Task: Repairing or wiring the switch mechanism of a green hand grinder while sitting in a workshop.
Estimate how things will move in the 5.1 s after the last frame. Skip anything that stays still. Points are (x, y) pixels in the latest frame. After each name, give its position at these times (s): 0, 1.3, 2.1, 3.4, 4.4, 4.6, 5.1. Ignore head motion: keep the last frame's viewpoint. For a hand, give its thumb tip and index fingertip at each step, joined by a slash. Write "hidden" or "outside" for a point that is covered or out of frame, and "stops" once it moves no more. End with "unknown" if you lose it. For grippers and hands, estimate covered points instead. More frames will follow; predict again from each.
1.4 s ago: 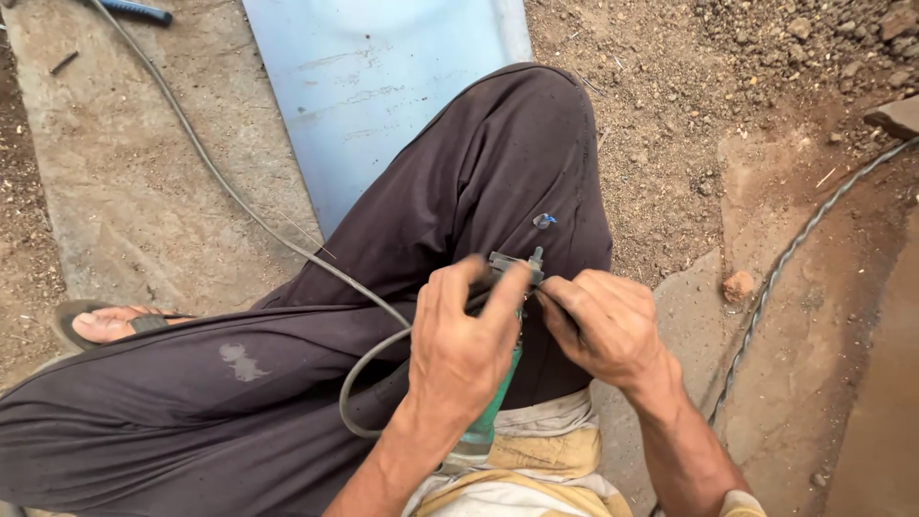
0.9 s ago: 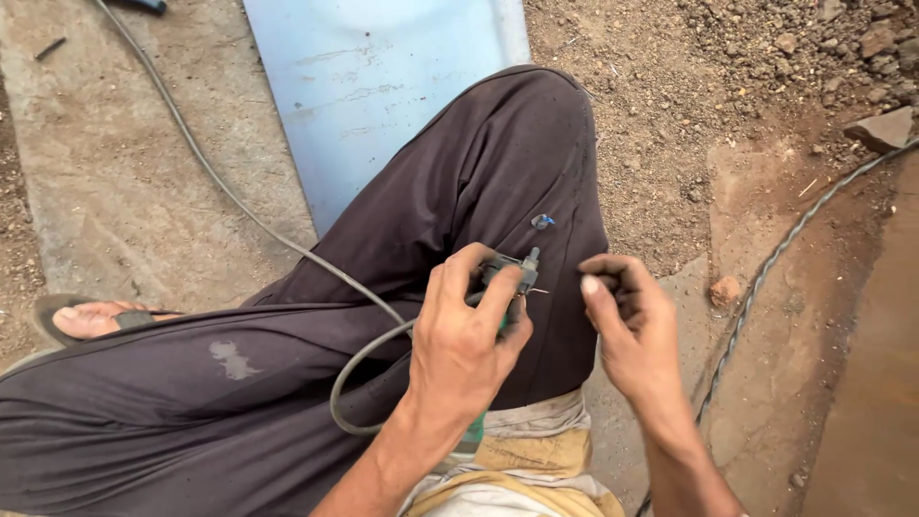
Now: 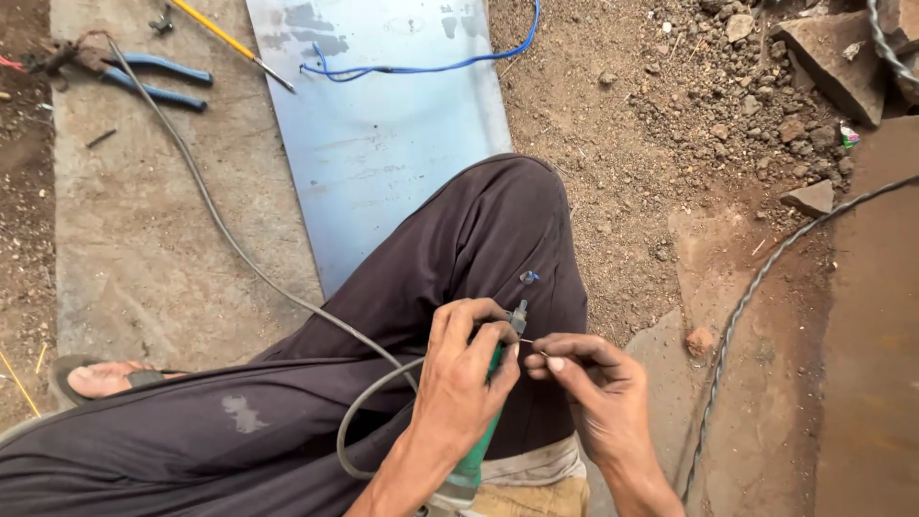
green hand grinder: (475, 412) (517, 401) (530, 406) (526, 409) (485, 402) stops
left hand: (512, 356)/(508, 336) (548, 359)/(559, 338) (564, 354)/(558, 339) (554, 360)/(554, 344) (534, 358)/(530, 338) (530, 347)/(510, 317) (531, 351)/(528, 324)
right hand: (558, 359)/(554, 347) (559, 347)/(555, 338) (559, 349)/(558, 341) (557, 342)/(561, 327) (544, 338)/(541, 323) (540, 339)/(537, 324) (555, 347)/(540, 331)

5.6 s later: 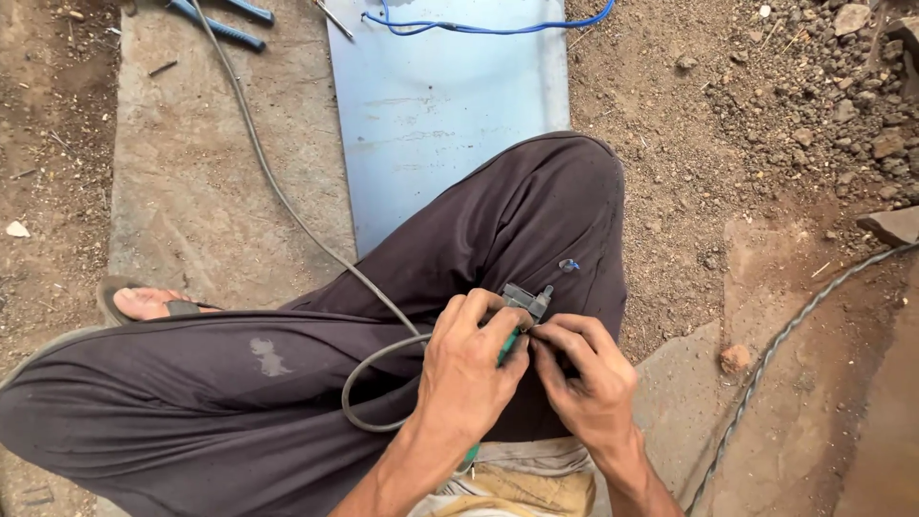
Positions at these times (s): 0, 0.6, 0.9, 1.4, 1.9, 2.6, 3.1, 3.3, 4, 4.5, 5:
left hand: (520, 342)/(522, 319) (522, 349)/(540, 315) (523, 349)/(542, 325) (522, 352)/(527, 340) (531, 342)/(531, 321) (530, 347)/(529, 330) (515, 346)/(515, 333) (517, 343)/(520, 329) (525, 344)/(525, 325) (531, 326)/(528, 316) (530, 330)/(529, 314)
right hand: (538, 341)/(544, 325) (536, 346)/(551, 324) (538, 348)/(550, 331) (543, 349)/(553, 337) (547, 344)/(554, 331) (546, 347)/(551, 338) (549, 344)/(557, 330) (552, 337)/(557, 334) (546, 334)/(539, 324) (550, 324)/(558, 313) (549, 322)/(555, 310)

